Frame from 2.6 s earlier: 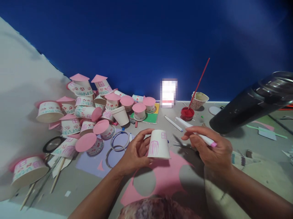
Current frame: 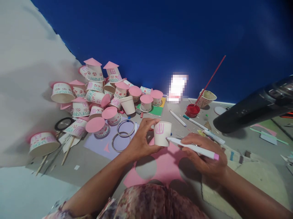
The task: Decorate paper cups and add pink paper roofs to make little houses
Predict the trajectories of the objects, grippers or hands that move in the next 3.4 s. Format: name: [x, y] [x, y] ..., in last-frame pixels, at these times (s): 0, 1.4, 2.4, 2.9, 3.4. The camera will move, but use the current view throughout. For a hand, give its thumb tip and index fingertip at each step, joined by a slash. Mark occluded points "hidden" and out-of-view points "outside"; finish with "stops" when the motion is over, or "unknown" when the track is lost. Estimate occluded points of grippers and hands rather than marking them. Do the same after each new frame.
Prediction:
white marker with pink end: [193, 148] [194, 149] [195, 148] [196, 148] [201, 148]
right hand: [184, 145]/[179, 146] [186, 146]/[182, 147] [186, 146]/[183, 148] [187, 145]/[184, 148] [190, 144]/[187, 148]

